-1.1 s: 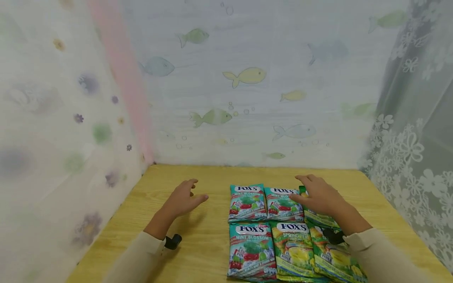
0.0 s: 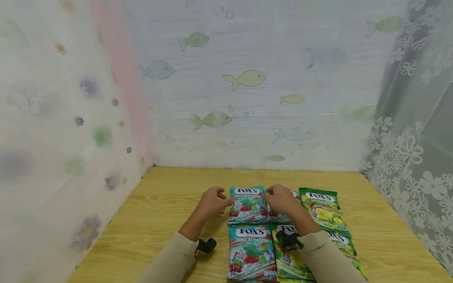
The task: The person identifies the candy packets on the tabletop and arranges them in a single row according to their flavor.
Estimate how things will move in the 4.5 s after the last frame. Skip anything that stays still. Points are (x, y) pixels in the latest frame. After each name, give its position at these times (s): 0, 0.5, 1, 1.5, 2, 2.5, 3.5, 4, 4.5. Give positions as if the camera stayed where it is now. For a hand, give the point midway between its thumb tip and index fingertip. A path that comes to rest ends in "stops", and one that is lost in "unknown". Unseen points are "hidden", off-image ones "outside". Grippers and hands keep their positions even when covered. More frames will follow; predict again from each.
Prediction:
teal Fox's Mint Blossom candy packet: (248, 205) (248, 206) (247, 205) (246, 204) (241, 200) (229, 194) (203, 187) (190, 189) (184, 190)
left hand: (227, 196) (231, 199) (233, 202) (232, 200) (227, 197) (215, 189) (189, 182) (176, 184) (171, 184)
right hand: (261, 194) (260, 202) (258, 206) (256, 203) (250, 197) (239, 191) (214, 183) (201, 190) (192, 195)

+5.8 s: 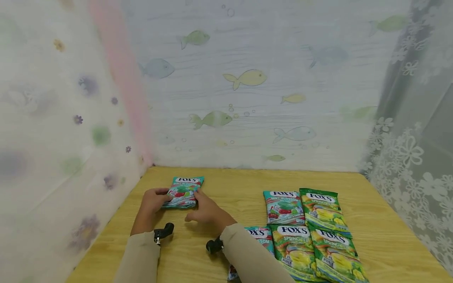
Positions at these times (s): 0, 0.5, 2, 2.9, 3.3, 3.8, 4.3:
left hand: (169, 193) (169, 192) (194, 178) (225, 185) (242, 190) (256, 195) (264, 200)
right hand: (187, 203) (189, 201) (209, 188) (253, 184) (268, 182) (283, 185) (296, 191)

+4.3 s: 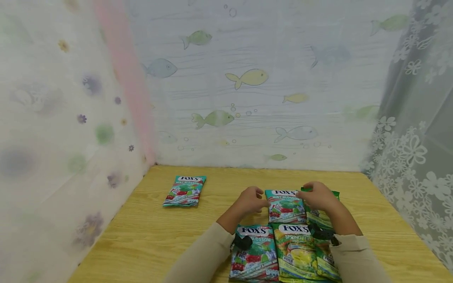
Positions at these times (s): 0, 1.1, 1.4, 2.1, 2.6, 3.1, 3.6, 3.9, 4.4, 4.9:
teal Fox's Mint Blossom candy packet: (285, 207) (286, 206) (286, 206) (286, 205) (286, 205) (284, 204) (280, 202) (275, 198) (268, 196) (259, 194)
left hand: (265, 199) (271, 203) (270, 203) (270, 203) (270, 203) (268, 198) (264, 195) (259, 192) (253, 188) (244, 187)
right hand: (297, 190) (296, 206) (294, 205) (295, 201) (294, 200) (292, 197) (289, 193) (286, 193) (280, 190) (271, 188)

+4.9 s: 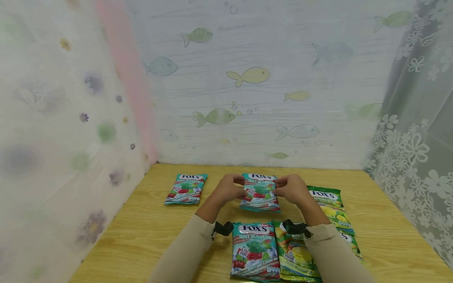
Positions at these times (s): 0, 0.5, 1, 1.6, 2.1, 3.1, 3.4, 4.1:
teal Fox's Mint Blossom candy packet: (260, 193) (250, 191) (239, 188) (227, 187) (220, 188) (214, 190) (212, 189) (208, 189)
left hand: (245, 185) (235, 185) (225, 182) (213, 179) (207, 182) (201, 184) (198, 183) (194, 184)
right hand: (272, 187) (262, 186) (252, 184) (239, 181) (232, 183) (225, 187) (222, 188) (216, 190)

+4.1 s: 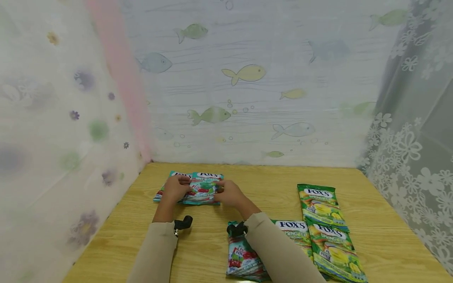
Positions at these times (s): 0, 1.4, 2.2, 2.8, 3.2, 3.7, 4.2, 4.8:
left hand: (189, 183) (192, 180) (215, 192) (227, 208) (228, 225) (229, 235) (229, 238) (226, 234)
right hand: (211, 189) (215, 189) (237, 190) (255, 203) (263, 214) (264, 236) (260, 238) (254, 234)

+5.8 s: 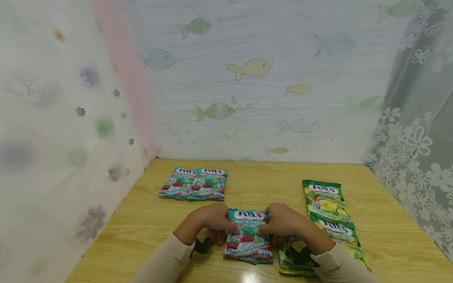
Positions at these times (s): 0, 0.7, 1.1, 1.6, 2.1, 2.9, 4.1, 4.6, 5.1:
teal Fox's Mint Blossom candy packet: (248, 235) (248, 226) (249, 222) (249, 214) (249, 202) (248, 180) (240, 174) (241, 181) (240, 185)
left hand: (231, 234) (234, 228) (232, 225) (233, 217) (234, 206) (231, 179) (225, 175) (225, 180) (225, 183)
right hand: (262, 228) (258, 215) (259, 211) (261, 202) (261, 193) (261, 174) (253, 178) (251, 184) (250, 186)

